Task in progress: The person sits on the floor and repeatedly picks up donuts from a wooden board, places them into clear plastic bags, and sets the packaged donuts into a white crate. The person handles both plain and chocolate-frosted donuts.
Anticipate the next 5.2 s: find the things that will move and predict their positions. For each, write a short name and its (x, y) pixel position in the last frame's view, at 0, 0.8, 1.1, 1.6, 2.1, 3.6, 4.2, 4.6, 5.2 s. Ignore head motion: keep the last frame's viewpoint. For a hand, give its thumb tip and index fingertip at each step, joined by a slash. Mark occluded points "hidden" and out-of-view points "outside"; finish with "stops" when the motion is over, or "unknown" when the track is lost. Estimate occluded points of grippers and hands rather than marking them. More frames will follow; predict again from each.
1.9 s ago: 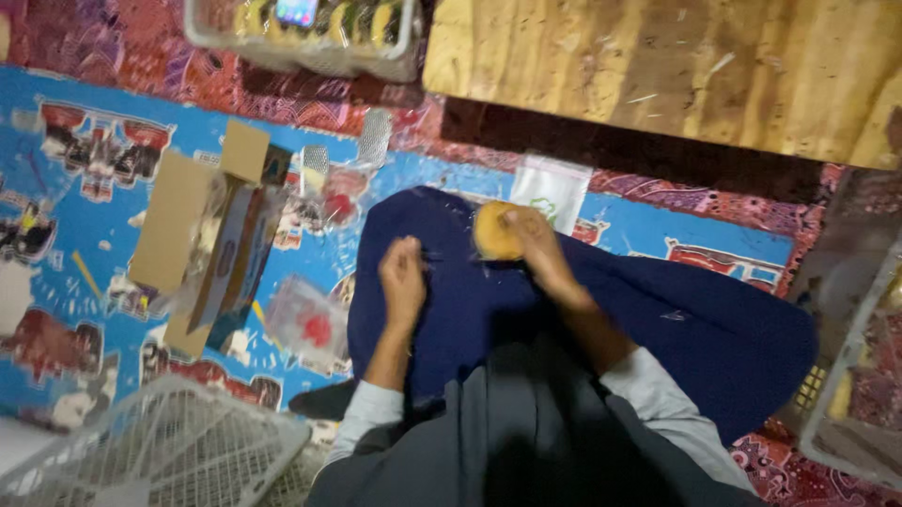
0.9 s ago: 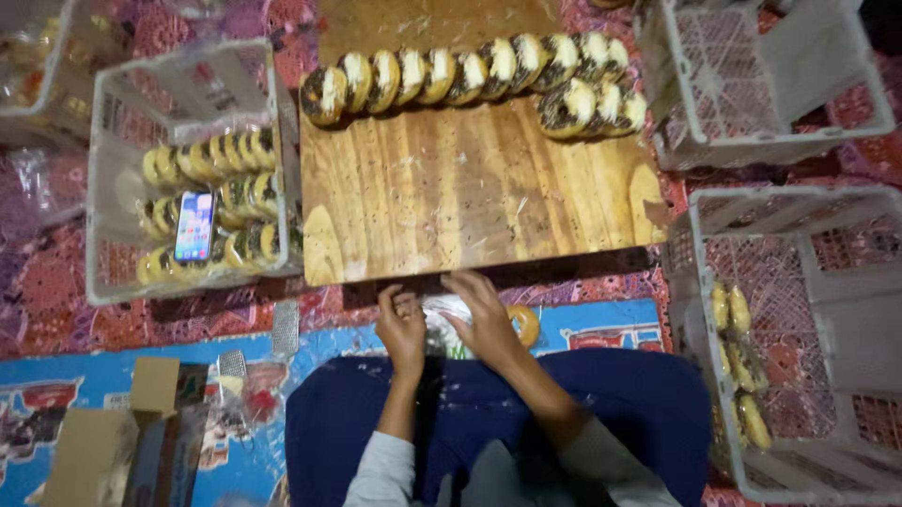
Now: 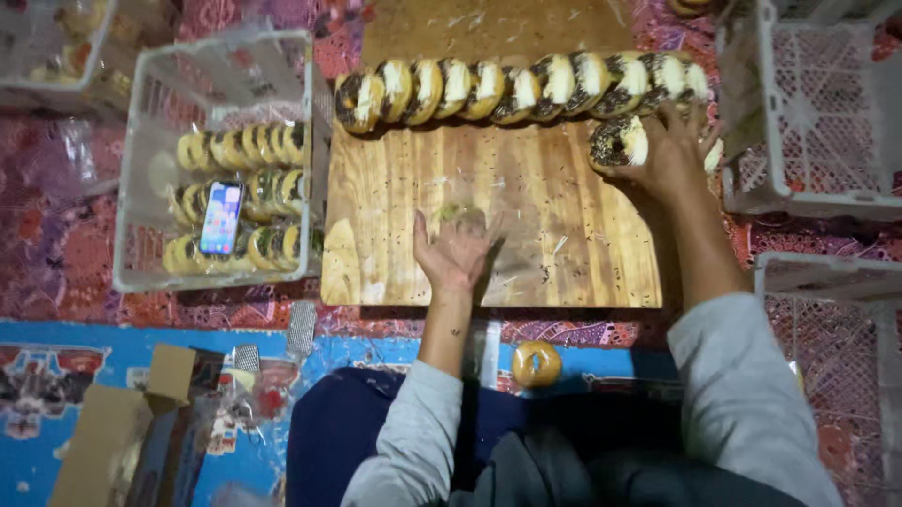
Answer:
chocolate and cheese topped donut: (619, 145) (440, 299) (346, 441) (327, 503) (343, 479) (319, 443) (421, 397) (544, 356) (538, 364)
clear plastic bag with green logo: (468, 237) (444, 289) (356, 423) (338, 484) (349, 460) (323, 439) (423, 396) (545, 356) (538, 364)
left hand: (414, 215)/(452, 203) (495, 373)/(458, 315) (343, 413)/(348, 404) (326, 460)/(331, 449) (290, 468)/(297, 446) (297, 469)/(309, 477) (403, 422)/(404, 425) (459, 333)/(459, 325) (430, 337)/(415, 315)
right hand: (600, 180)/(638, 117) (465, 305)/(482, 258) (370, 404)/(374, 390) (348, 434)/(336, 419) (370, 438)/(365, 416) (362, 428)/(371, 430) (444, 368)/(440, 365) (564, 339)/(579, 332) (468, 359)/(469, 337)

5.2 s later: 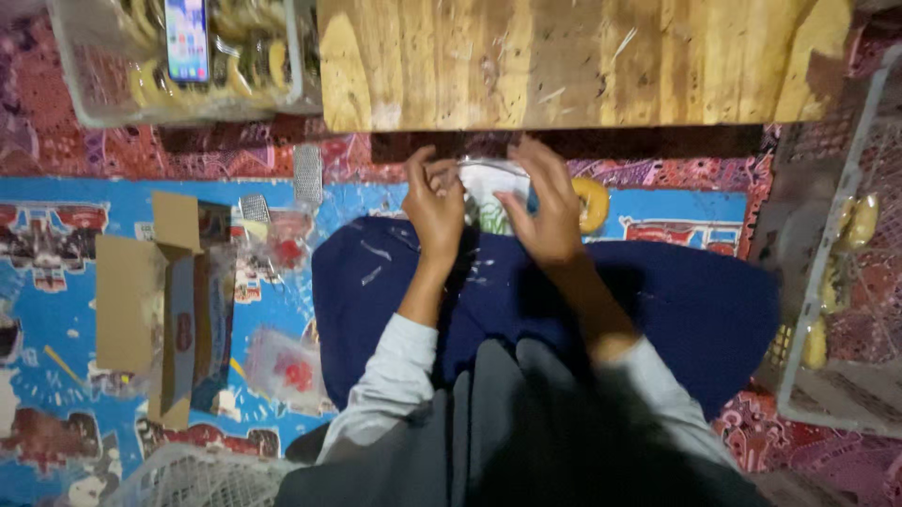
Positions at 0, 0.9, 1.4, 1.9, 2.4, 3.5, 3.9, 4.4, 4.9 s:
chocolate and cheese topped donut: hidden outside (526, 72) (440, 175) (359, 326) (344, 274) (370, 293) (497, 226) (569, 202)
clear plastic bag with green logo: (490, 194) (495, 62) (518, 64) (443, 177) (363, 313) (347, 271) (373, 291) (497, 224) (567, 202)
left hand: (457, 174)/(440, 148) (442, 29)/(472, 18) (461, 61)/(484, 27) (478, 236)/(457, 203) (339, 297)/(345, 286) (319, 299)/(332, 302) (352, 312)/(359, 321) (469, 246)/(469, 257) (561, 196)/(538, 199)
right hand: (503, 194)/(505, 168) outside (524, 127)/(577, 44) (471, 208)/(467, 142) (345, 322)/(342, 308) (383, 253)/(389, 258) (452, 237)/(458, 226) (656, 183)/(667, 187) (584, 191)/(598, 189)

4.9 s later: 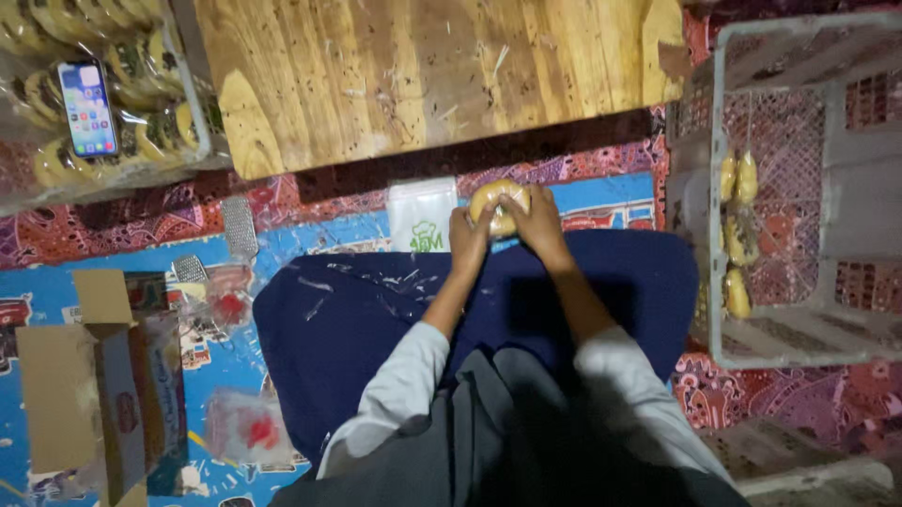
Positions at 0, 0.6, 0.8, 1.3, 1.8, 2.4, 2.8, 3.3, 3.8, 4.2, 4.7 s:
chocolate and cheese topped donut: (499, 207) (465, 218) (547, 207) (778, 95) (743, 103) stops
chocolate and cheese topped donut: outside outside outside outside outside outside outside outside (466, 87) (378, 202) (331, 360)
clear plastic bag with green logo: (499, 207) (466, 217) (548, 207) (779, 94) hidden hidden hidden hidden hidden hidden hidden
clear plastic bag with green logo: (423, 218) (423, 218) (423, 218) (423, 218) (430, 208) (427, 222) (459, 144) (419, 49) (456, 81) (385, 214) (329, 352)
left hand: (490, 203)/(471, 210) (451, 217)/(464, 206) (546, 209)/(542, 188) (424, 211)/(415, 202) (423, 212)/(422, 207) (390, 187)/(379, 174) (437, 126)/(427, 99) (350, 23)/(395, 13) (397, 72)/(432, 31) (420, 243)/(408, 212) (292, 320)/(303, 305)
right hand: (510, 194)/(524, 190) (526, 194)/(536, 193) (581, 208)/(570, 192) (819, 78)/(829, 70) (505, 182)/(514, 148) (443, 196)/(437, 176) (460, 178)/(452, 150) outside (460, 116)/(500, 41) (410, 209)/(398, 156) (309, 346)/(306, 335)

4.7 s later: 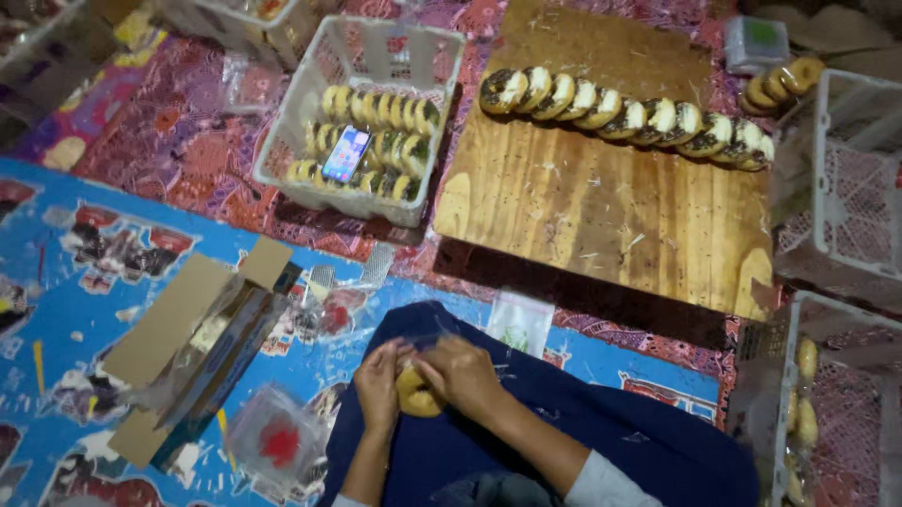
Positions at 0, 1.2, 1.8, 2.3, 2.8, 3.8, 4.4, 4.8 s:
chocolate and cheese topped donut: (419, 390) (431, 344) (420, 327) (529, 341) (590, 347) stops
chocolate and cheese topped donut: (503, 92) (503, 92) (503, 92) (503, 92) (503, 92) (503, 92) (473, 182) (463, 212)
clear plastic bag with green logo: (420, 383) (431, 340) (421, 326) (529, 340) (591, 347) stops
clear plastic bag with green logo: (519, 324) (519, 324) (519, 324) (519, 324) (524, 323) (457, 198) (404, 195) (422, 190)
left hand: (391, 347)/(401, 342) (424, 351)/(414, 335) (383, 343)/(389, 350) (501, 334)/(498, 326) (526, 323)/(527, 313) (422, 200)/(419, 191) (363, 196)/(388, 177) (403, 198)/(417, 173)
right hand: (418, 364)/(420, 355) (449, 369)/(447, 345) (454, 316)/(454, 325) (548, 331)/(547, 328) (541, 318)/(548, 313) (491, 184)/(500, 161) (468, 203)/(489, 154) (458, 241)/(479, 190)

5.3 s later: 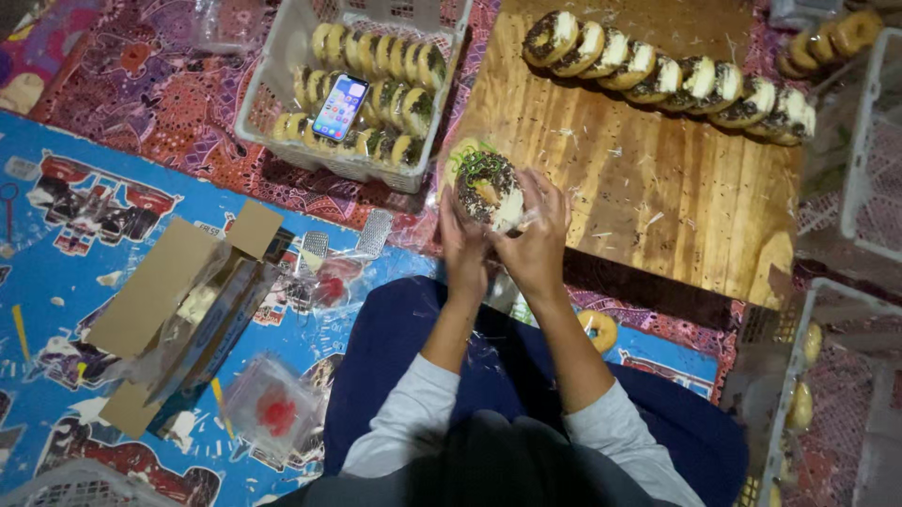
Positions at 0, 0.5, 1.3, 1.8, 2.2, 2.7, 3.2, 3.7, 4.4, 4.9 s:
chocolate and cheese topped donut: (489, 190) (470, 236) (420, 342) (415, 345) (403, 324) (579, 327) (611, 335) stops
chocolate and cheese topped donut: (551, 38) (551, 38) hidden hidden hidden hidden hidden hidden (549, 32) (504, 157)
clear plastic bag with green logo: (478, 180) (467, 236) (422, 337) (415, 341) (404, 324) (580, 327) (611, 334) stops
clear plastic bag with green logo: (526, 296) (526, 296) (526, 296) (526, 296) (526, 296) (526, 296) (528, 288) (541, 251) (422, 164) (459, 163)
left hand: (496, 235)/(451, 193) (488, 297)/(477, 271) (390, 334)/(393, 323) (366, 314)/(391, 312) (371, 336)/(373, 352) (521, 294)/(520, 281) (522, 290)/(516, 262) (540, 280)/(539, 264) (387, 142)/(413, 132) (412, 158)/(438, 128)
right hand: (483, 230)/(518, 173) (477, 264)/(488, 216) (455, 298)/(450, 280) (437, 312)/(421, 310) (431, 316)/(440, 326) (592, 313)/(599, 308) (530, 293)/(530, 290) (541, 271)/(553, 230) (547, 77)/(574, 11) (491, 206)/(519, 150)

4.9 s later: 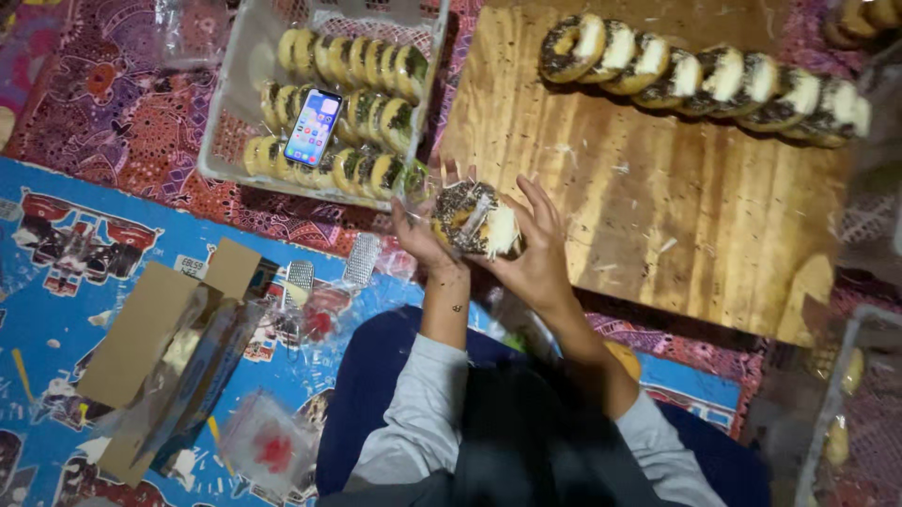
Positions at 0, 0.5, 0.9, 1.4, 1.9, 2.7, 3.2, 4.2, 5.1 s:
chocolate and cheese topped donut: (476, 221) (488, 280) (482, 296) (536, 333) (533, 328) (546, 360) (568, 400) (504, 325) (368, 423)
clear plastic bag with green logo: (440, 201) (455, 248) (449, 269) (440, 256) (484, 288) (508, 309) (495, 295) (516, 342) (351, 431)
left hand: (385, 201)/(415, 162) (430, 239)/(450, 195) (415, 247)/(452, 222) (419, 242)/(426, 237) (425, 265)/(424, 252) (457, 268)/(460, 269) (450, 265)/(460, 266) (532, 411)/(515, 360) (344, 409)/(355, 404)
right hand: (472, 259)/(500, 197) (481, 305)/(519, 250) (490, 322)/(504, 270) (528, 357)/(554, 303) (542, 351)/(563, 305) (549, 383)/(577, 343) (564, 418)/(595, 374) (510, 341)/(526, 304) (379, 424)/(390, 421)

